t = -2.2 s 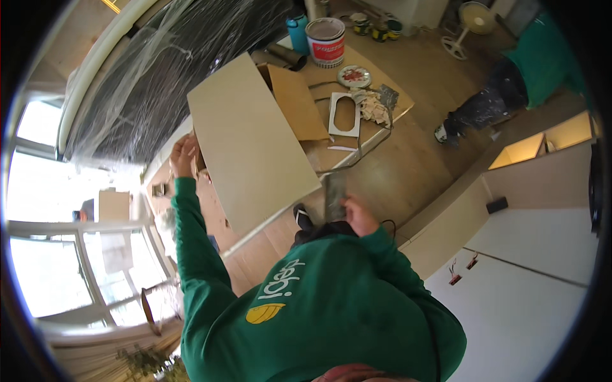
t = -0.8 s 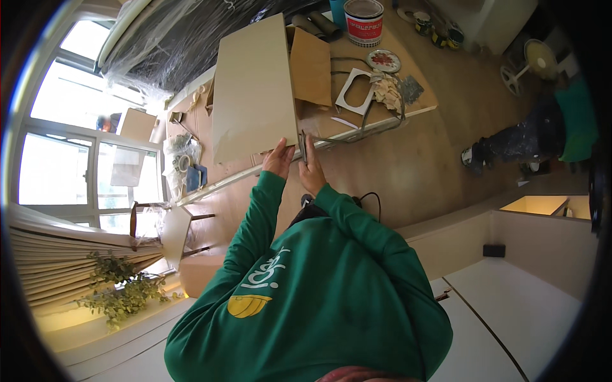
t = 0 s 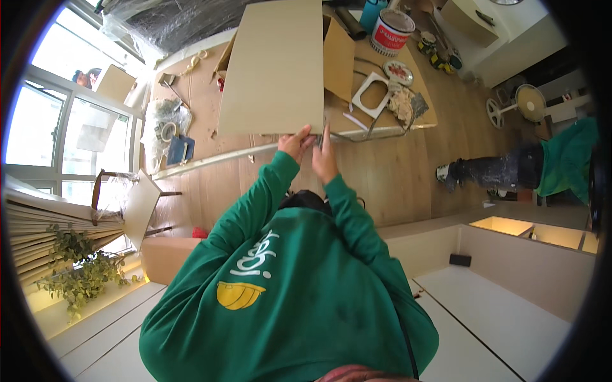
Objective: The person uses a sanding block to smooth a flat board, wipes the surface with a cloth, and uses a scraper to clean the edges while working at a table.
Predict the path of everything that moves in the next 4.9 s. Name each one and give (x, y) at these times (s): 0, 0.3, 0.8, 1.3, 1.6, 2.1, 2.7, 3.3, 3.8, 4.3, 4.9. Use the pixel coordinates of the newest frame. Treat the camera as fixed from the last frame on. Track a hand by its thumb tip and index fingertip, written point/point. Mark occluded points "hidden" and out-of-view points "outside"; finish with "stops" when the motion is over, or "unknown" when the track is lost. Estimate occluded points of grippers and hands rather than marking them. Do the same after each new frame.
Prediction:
gray sanding block: (322, 137) (320, 137) (313, 130) (312, 130) (321, 126) (305, 131) (308, 123) (337, 145) (322, 137) (318, 141) (373, 180)
left hand: (305, 125)/(305, 122) (303, 128)/(303, 126) (294, 124)/(295, 121) (292, 127)/(294, 122) (295, 125)/(294, 120) (284, 127)/(289, 130) (289, 122)/(293, 120) (303, 126)/(300, 136) (289, 127)/(291, 125) (296, 128)/(297, 126) (324, 153)/(320, 155)
right hand: (316, 142)/(328, 118) (314, 149)/(329, 124) (305, 141)/(325, 119) (301, 144)/(321, 124) (313, 137)/(330, 119) (304, 127)/(313, 120) (302, 131)/(320, 114) (334, 149)/(347, 137) (318, 149)/(330, 128) (307, 146)/(326, 124) (367, 188)/(377, 173)

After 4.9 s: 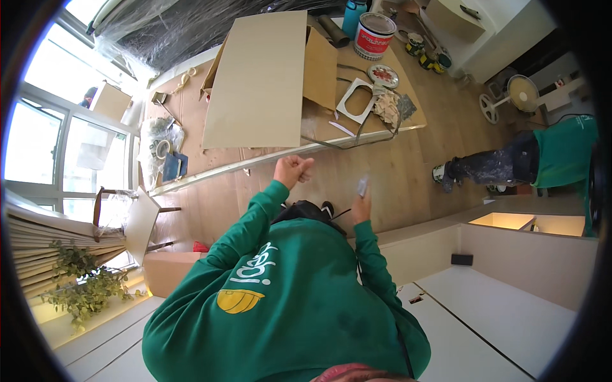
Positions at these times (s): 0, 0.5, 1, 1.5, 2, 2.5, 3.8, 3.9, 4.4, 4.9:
gray sanding block: (363, 186) (374, 199) (385, 193) (381, 183) (380, 196) (379, 188) (397, 152) (399, 153) (357, 145) (342, 142)
left hand: (310, 163)/(307, 164) (298, 142)/(295, 125) (252, 146)/(241, 125) (331, 168)/(326, 141) (267, 144)/(248, 118) (228, 133)/(226, 133) (262, 103)/(248, 81) (254, 101)/(240, 82) (222, 109)/(209, 99) (204, 144)/(196, 144)
right hand: (358, 194)/(368, 179) (371, 203)/(381, 191) (382, 197)/(393, 185) (380, 186)/(389, 172) (379, 200)/(390, 185) (378, 192)/(389, 177) (396, 155)/(405, 149) (398, 156)/(405, 150) (365, 150)/(365, 148) (340, 129)/(341, 122)

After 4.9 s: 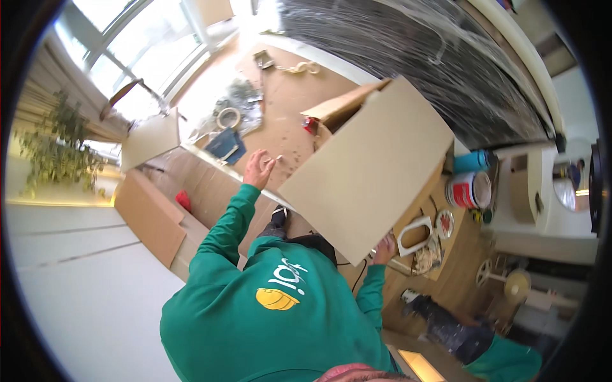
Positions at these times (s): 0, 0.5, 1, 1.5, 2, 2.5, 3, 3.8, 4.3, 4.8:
beige flat board: (373, 170) (373, 170) (375, 167) (377, 165) (396, 182) (377, 164) (376, 163) (377, 158) (382, 151) (363, 162)
gray sanding block: (375, 250) (372, 242) (368, 234) (364, 225) stops
white crumpled cloth: (310, 179) (310, 179) (310, 179) (310, 179) (310, 179) (339, 204) (379, 242) (342, 203) (332, 190) (412, 95)
left hand: (273, 161)/(264, 151) (246, 130)/(240, 123) (298, 141)/(307, 156) (272, 169)/(279, 168) (313, 136)/(322, 142) (298, 165)/(309, 172) (300, 170)/(307, 176) (298, 172)/(305, 180) (292, 171)/(303, 178) (282, 173)/(285, 188)
right hand: (383, 238)/(387, 232) (372, 279)/(376, 277) (358, 288)/(361, 285) (372, 243)/(372, 239) (341, 209)/(347, 200) (310, 204)/(322, 191) (382, 248)/(393, 231) (307, 196)/(310, 183) (301, 184)/(302, 169) (403, 78)/(407, 75)

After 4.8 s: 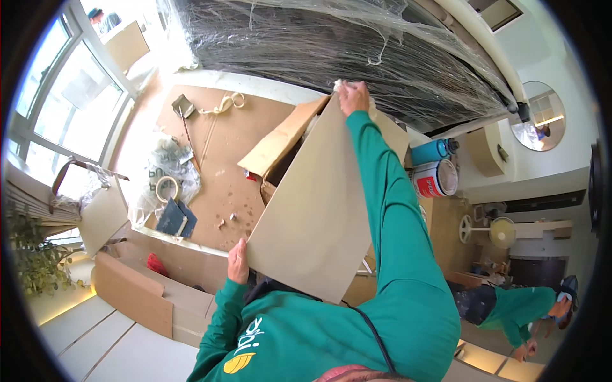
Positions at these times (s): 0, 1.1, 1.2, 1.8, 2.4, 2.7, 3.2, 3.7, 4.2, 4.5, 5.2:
beige flat board: (320, 201) (326, 192) (326, 191) (334, 193) (334, 192) (326, 200) (330, 194) stops
white crumpled cloth: (352, 97) (338, 107) (347, 109) (316, 279) (324, 276) (375, 144) (268, 270) (200, 278) (210, 213) (217, 214) (217, 214)
left hand: (242, 241)/(250, 253) (232, 239)/(240, 237) (231, 241)/(239, 238) (243, 236)/(253, 238) (251, 235)/(262, 239) (239, 233)/(261, 237) (212, 231)/(242, 220) (190, 205)/(205, 200) (206, 201)/(215, 196) (210, 195)/(216, 189) (207, 218)/(208, 206)
right hand: (339, 88)/(343, 82) (323, 101)/(334, 91) (336, 103)/(350, 93) (293, 279)/(294, 253) (312, 272)/(313, 246) (359, 140)/(372, 124) (252, 277)/(241, 264) (198, 294)/(190, 278) (333, 313)/(335, 301) (370, 321)/(375, 313) (487, 258)/(490, 221)

